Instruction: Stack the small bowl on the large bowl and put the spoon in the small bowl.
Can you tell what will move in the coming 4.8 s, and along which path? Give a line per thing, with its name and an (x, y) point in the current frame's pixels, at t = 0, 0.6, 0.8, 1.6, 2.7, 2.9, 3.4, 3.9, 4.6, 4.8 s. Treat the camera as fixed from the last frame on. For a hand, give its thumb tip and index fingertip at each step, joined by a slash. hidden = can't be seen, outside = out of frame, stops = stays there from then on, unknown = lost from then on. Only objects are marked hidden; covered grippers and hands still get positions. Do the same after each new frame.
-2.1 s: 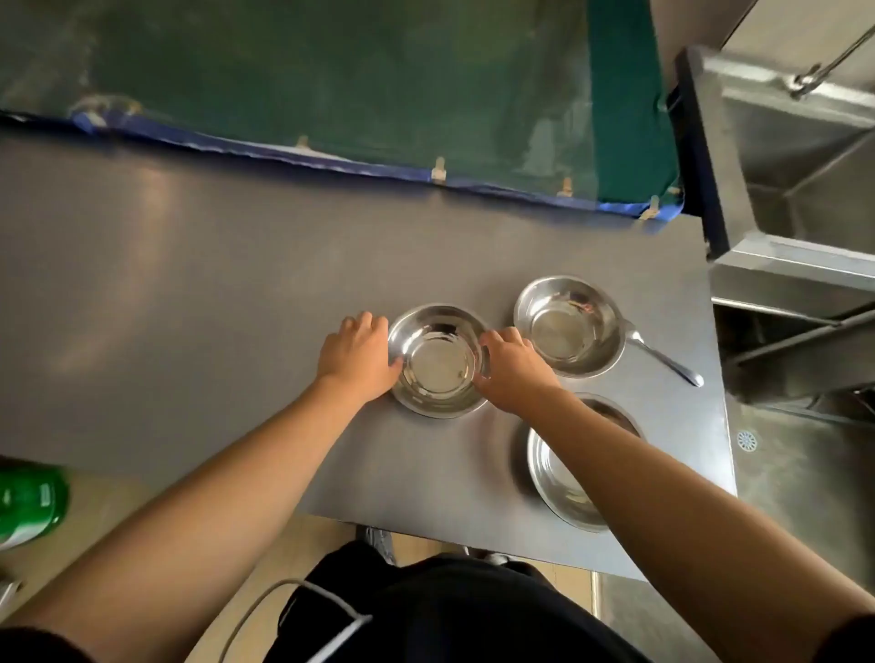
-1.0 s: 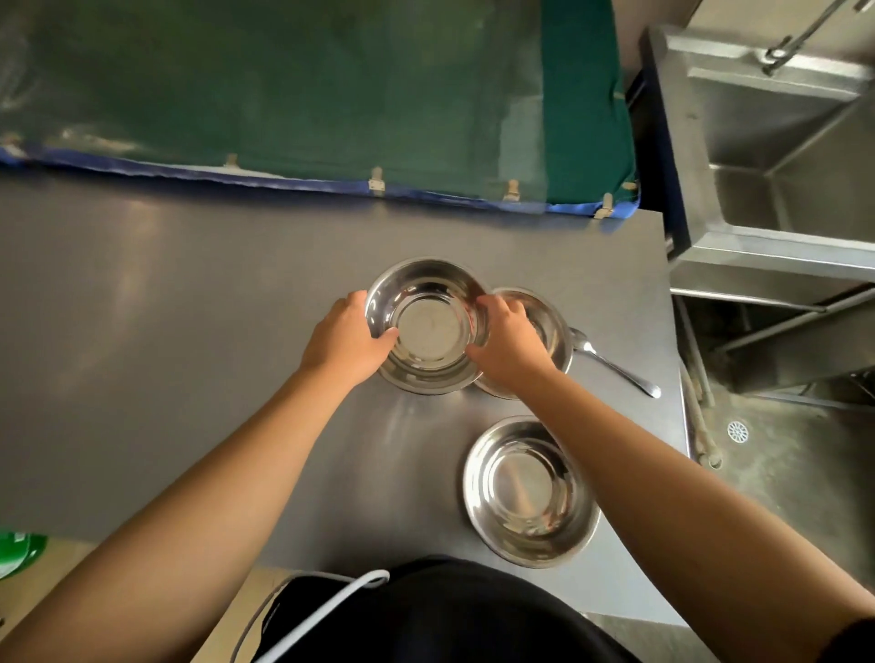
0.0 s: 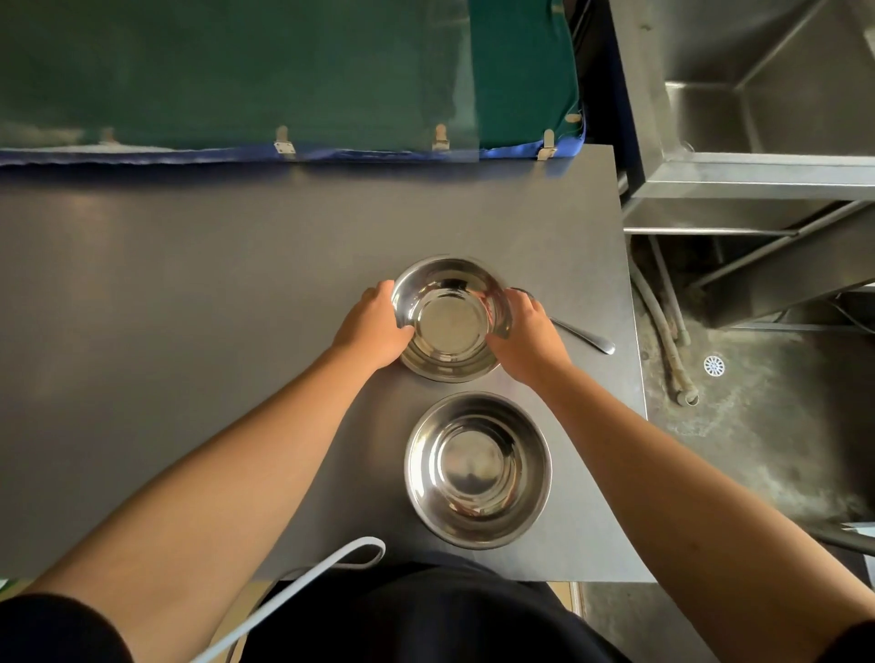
steel bowl: (450, 319) (444, 321) (425, 333) (326, 420) hidden hidden hidden hidden hidden hidden
steel bowl: (477, 470) (475, 467) (459, 479) (400, 423) (394, 401) (402, 392) (407, 391) (407, 390) (392, 404) (382, 417)
metal spoon: (571, 329) (571, 329) (571, 329) (571, 329) (571, 329) (571, 329) (535, 312) (495, 344) (404, 418) (388, 428)
left hand: (408, 329)/(391, 296) (391, 345)/(394, 311) (374, 361)/(373, 321) (314, 439)/(323, 414) (341, 440)/(330, 407) (356, 433)/(344, 401) (378, 444)/(357, 416) (379, 443)/(364, 417) (349, 455)/(344, 415) (333, 469)/(333, 428)
right hand: (493, 332)/(502, 294) (505, 440)/(512, 420) (509, 452)/(502, 443) (454, 426)/(445, 409) (448, 391)/(453, 370) (475, 365)/(487, 335) (552, 334)/(549, 314) (518, 351)/(507, 341) (437, 416)/(425, 401) (403, 427)/(410, 402)

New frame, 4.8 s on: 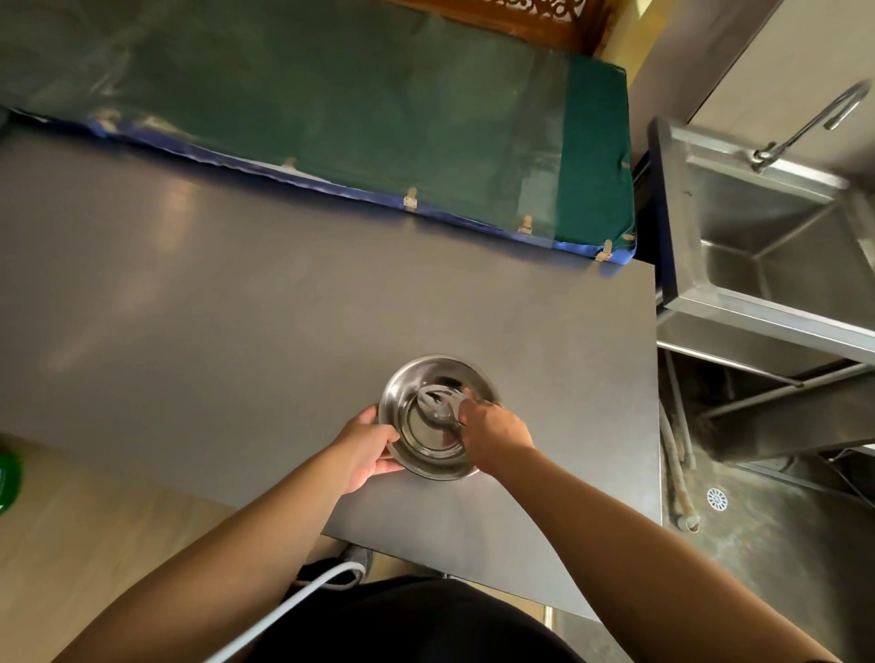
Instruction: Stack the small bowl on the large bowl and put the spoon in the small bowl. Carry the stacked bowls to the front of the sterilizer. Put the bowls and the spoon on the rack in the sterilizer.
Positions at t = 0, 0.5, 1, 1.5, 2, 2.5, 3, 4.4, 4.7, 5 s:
steel bowl: (436, 417) (432, 412) (489, 429) (682, 604) outside hidden hidden hidden hidden hidden
metal spoon: (453, 416) (446, 427) (490, 468) outside outside hidden hidden hidden hidden hidden
left hand: (395, 440)/(400, 410) (376, 427)/(392, 403) (439, 401)/(455, 369) (638, 528)/(658, 522) outside unknown
right hand: (459, 423)/(466, 408) (488, 402)/(501, 383) (545, 476)/(546, 473) outside outside unknown

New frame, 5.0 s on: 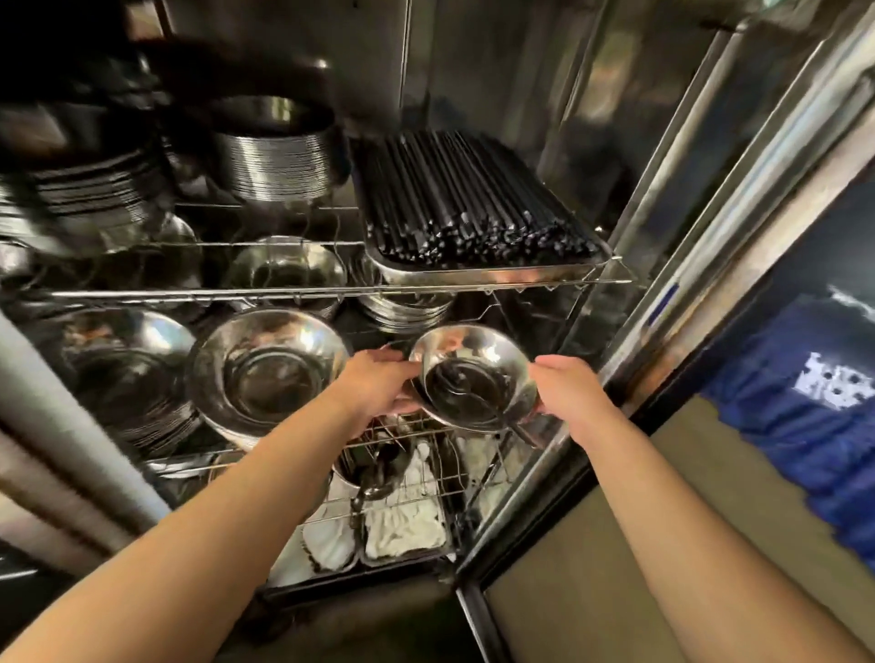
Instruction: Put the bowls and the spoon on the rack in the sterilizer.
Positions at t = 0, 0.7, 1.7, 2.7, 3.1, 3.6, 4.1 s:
metal spoon: (489, 406) (482, 394) (462, 378) (463, 475) (423, 478) (388, 486) hidden
left hand: (429, 372)/(413, 363) (433, 375)/(429, 372) (385, 482)/(369, 423) (376, 488)/(361, 426) (372, 487)/(362, 426) (372, 491)/(362, 427) (376, 493)/(363, 427)
right hand: (525, 362)/(533, 357) (497, 355)/(513, 345) (471, 391)/(476, 386) (480, 483)/(476, 487) (443, 496)/(430, 503) (413, 491)/(403, 481) (396, 488)/(388, 488)

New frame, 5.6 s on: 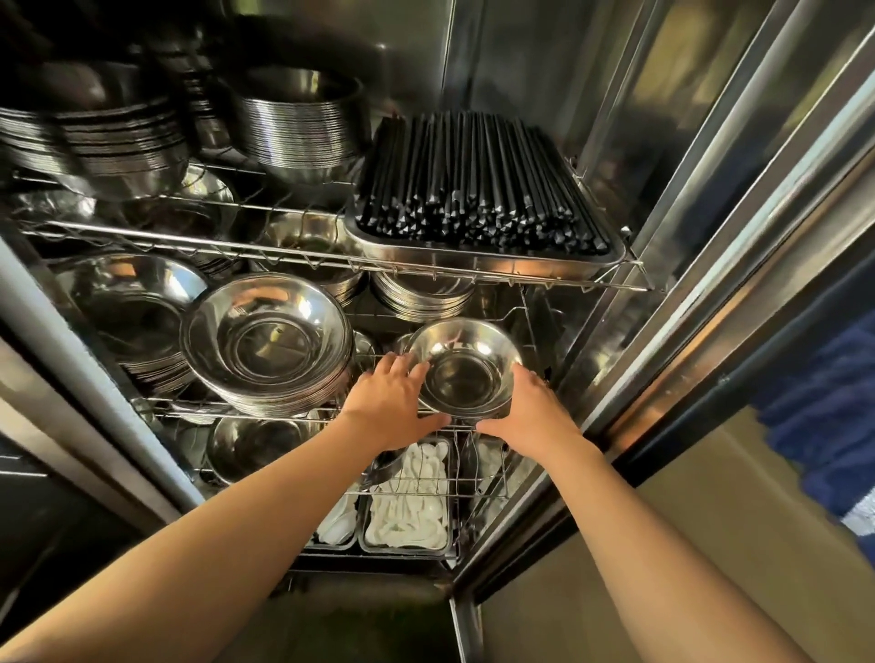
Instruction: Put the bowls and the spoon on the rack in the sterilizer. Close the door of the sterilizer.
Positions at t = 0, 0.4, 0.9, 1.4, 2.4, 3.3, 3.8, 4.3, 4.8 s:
steel bowl: (463, 366) (445, 371) (420, 372) (418, 372) (409, 376) stops
glass sterilizer door with steel frame: (752, 492) (752, 492) (752, 492) (752, 492) (752, 492) outside hidden hidden hidden
left hand: (450, 417)/(422, 355) (432, 420)/(404, 358) (406, 422)/(388, 363) (409, 425)/(391, 367) (512, 467)/(512, 373) unknown
right hand: (475, 426)/(514, 358) (461, 426)/(496, 361) (424, 432)/(466, 356) (415, 431)/(460, 361) (610, 532)/(660, 448) unknown

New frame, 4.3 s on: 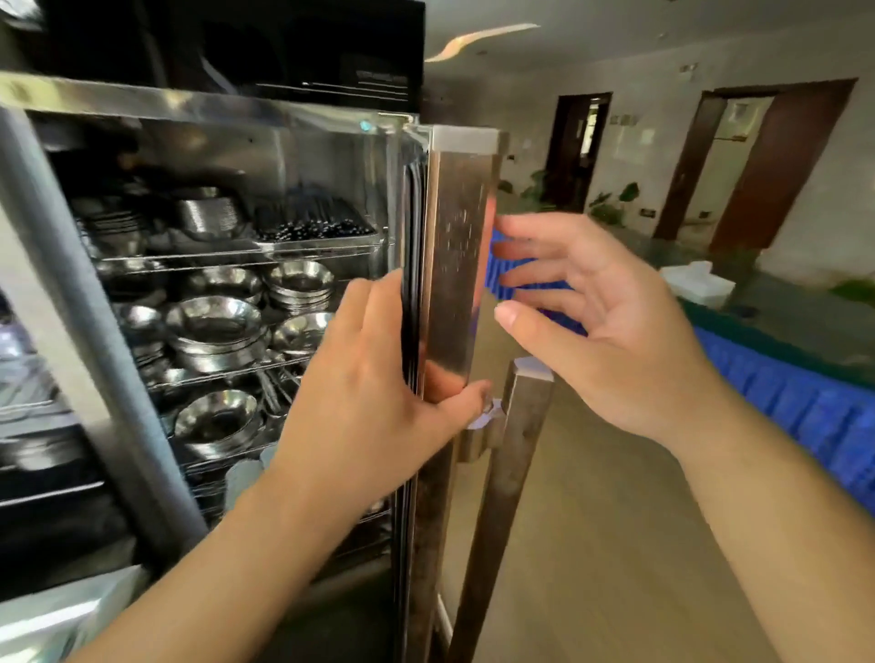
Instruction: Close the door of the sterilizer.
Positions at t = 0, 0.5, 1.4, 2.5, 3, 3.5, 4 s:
glass sterilizer door with steel frame: (444, 417) (343, 399) (289, 335) (249, 285) (245, 278) (243, 274) (249, 283)
left hand: (481, 396)/(437, 318) (278, 369)/(187, 268) (51, 294)/outside (17, 284)/outside (42, 300)/(4, 251) stops
right hand: (505, 310)/(499, 225) (313, 422)/(317, 358) (106, 425)/(128, 427) (59, 327)/(65, 329) (58, 306)/(70, 306) (62, 298)/(71, 299) (51, 305)/(70, 312)

